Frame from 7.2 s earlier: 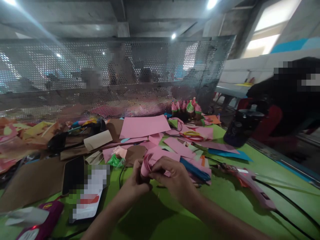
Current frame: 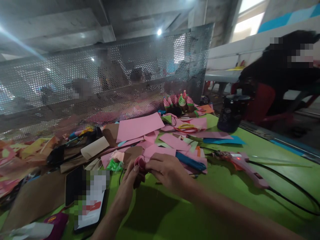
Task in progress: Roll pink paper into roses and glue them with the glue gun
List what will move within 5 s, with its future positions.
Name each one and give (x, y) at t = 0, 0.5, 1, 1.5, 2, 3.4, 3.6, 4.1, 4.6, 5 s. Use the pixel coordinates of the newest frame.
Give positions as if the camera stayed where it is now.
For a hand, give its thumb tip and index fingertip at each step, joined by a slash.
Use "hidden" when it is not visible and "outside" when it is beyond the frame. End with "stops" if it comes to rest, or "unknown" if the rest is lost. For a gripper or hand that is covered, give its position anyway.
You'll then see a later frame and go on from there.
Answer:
right hand: (150, 169)/(144, 172) (147, 170)/(146, 169) (149, 171)/(147, 175) (150, 172)/(146, 175) (147, 170)/(146, 168) (149, 169)/(145, 170) (149, 170)/(147, 172) (151, 171)/(150, 172) (152, 170)/(146, 172) (150, 170)/(145, 172)

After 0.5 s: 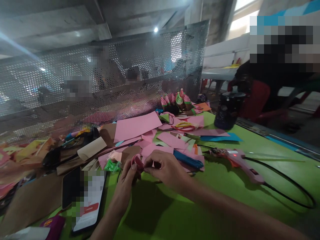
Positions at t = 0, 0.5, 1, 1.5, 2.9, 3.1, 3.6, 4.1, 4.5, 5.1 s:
left hand: (136, 162)/(138, 158) (137, 163)/(140, 159) (138, 163)/(141, 163) (135, 161)/(136, 157) (137, 161)/(139, 155) (138, 162)/(140, 159) (140, 165)/(139, 157) (140, 167)/(140, 158) (140, 168)/(142, 159) (137, 166)/(140, 157)

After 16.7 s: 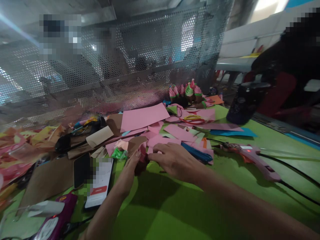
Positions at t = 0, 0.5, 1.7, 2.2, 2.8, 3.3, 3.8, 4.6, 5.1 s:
rolled pink paper rose: (143, 153) (145, 155) (149, 161) (147, 159) (148, 161) (147, 161) (145, 161) (149, 172) (145, 166)
right hand: (160, 158)/(148, 159) (161, 161)/(150, 164) (154, 160)/(152, 162) (155, 162)/(148, 164) (158, 164)/(151, 168) (156, 165)/(149, 168) (156, 163)/(149, 167) (155, 164)/(155, 161) (153, 164)/(146, 164)

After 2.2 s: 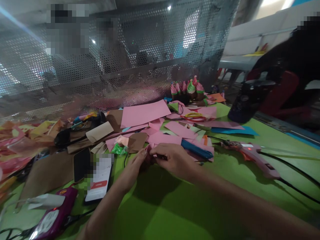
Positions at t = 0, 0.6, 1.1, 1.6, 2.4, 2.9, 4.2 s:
rolled pink paper rose: (149, 155) (150, 157) (148, 157) (146, 157) (151, 167) (146, 161) (149, 158)
left hand: (148, 149)/(155, 147) (148, 150)/(155, 149) (148, 151)/(151, 158) (145, 150)/(147, 159) (151, 173)/(151, 155) (145, 164)/(145, 150) (148, 159)/(146, 151)
right hand: (156, 158)/(149, 160) (159, 160)/(153, 164) (157, 161)/(151, 164) (157, 159)/(151, 163) (158, 160)/(157, 157) (155, 159)/(148, 160) (155, 159)/(148, 159)

